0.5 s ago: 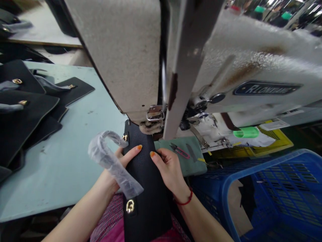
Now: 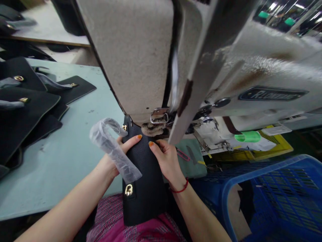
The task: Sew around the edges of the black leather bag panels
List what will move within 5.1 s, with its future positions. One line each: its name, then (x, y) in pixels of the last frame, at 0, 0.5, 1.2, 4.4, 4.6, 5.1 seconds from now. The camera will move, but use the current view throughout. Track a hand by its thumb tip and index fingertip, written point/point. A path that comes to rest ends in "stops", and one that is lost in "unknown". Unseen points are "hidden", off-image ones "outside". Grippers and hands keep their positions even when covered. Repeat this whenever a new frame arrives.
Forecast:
black leather bag panel with wrapped handle: (142, 168) (140, 155) (137, 151) (128, 136) (128, 140) (137, 145)
left hand: (143, 137)/(137, 130) (142, 128)/(138, 121) unknown
right hand: (150, 143)/(152, 152) (149, 138)/(157, 150) (152, 135)/(154, 149) (143, 137)/(139, 147) (142, 141)/(144, 156) (145, 147)/(148, 157)

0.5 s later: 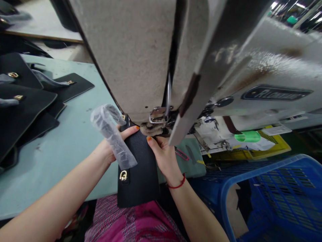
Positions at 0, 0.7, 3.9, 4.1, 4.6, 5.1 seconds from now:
black leather bag panel with wrapped handle: (138, 155) (135, 150) (126, 135) (126, 139) (136, 145) (135, 144)
right hand: (148, 138)/(156, 150) (151, 135)/(153, 148) (142, 136)/(137, 146) (141, 141)/(143, 155) (144, 147)/(147, 157) (145, 146)/(152, 159)

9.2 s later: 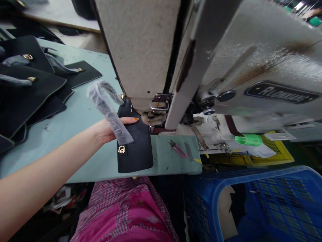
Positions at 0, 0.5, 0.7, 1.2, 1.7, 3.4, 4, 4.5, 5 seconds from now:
black leather bag panel with wrapped handle: (135, 131) (135, 132) (136, 133) (138, 136) (139, 136) (134, 126) (135, 129) (132, 129) (132, 125)
left hand: (137, 123)/(141, 122) (136, 122)/(140, 121) (135, 124)/(139, 122) (142, 134)/(140, 127) (144, 135)/(141, 127) (126, 106)/(130, 103) (142, 142)/(142, 137) unknown

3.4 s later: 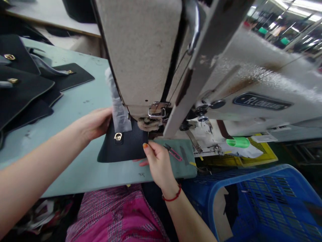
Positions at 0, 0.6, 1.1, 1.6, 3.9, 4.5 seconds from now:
black leather bag panel with wrapped handle: (128, 131) (130, 134) (127, 134) (126, 130) (106, 149) (109, 153)
left hand: (120, 110)/(125, 107) (137, 147)/(137, 142) unknown
right hand: (143, 144)/(140, 153) (143, 157)/(135, 154) (144, 153)/(139, 165) (144, 146)/(139, 155) (154, 147)/(149, 150) (140, 139)/(146, 154)

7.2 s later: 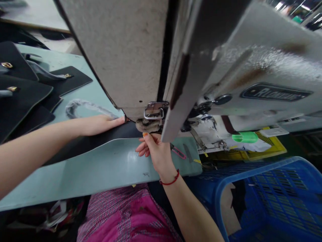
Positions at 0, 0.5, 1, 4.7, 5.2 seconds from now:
black leather bag panel with wrapped handle: (98, 140) (88, 140) (87, 139) (139, 179) (127, 184)
left hand: (125, 120)/(113, 126) (137, 132)/(143, 143) (143, 131)/(137, 142) (124, 165)/(130, 142) unknown
right hand: (145, 131)/(139, 142) (144, 131)/(137, 142) (145, 158)/(141, 166) unknown

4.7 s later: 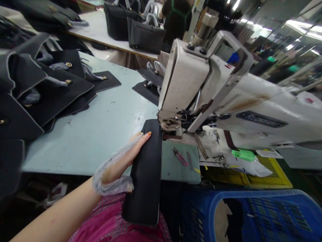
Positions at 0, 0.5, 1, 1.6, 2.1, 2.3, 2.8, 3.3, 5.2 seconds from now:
black leather bag panel with wrapped handle: (145, 171) (134, 174) (123, 177) (142, 99) (147, 123) (147, 123) (147, 123) (147, 123) hidden
black leather bag panel with wrapped handle: (9, 168) (9, 168) (9, 168) (9, 168) (43, 145) (60, 133) (127, 164) (131, 156) (141, 131)

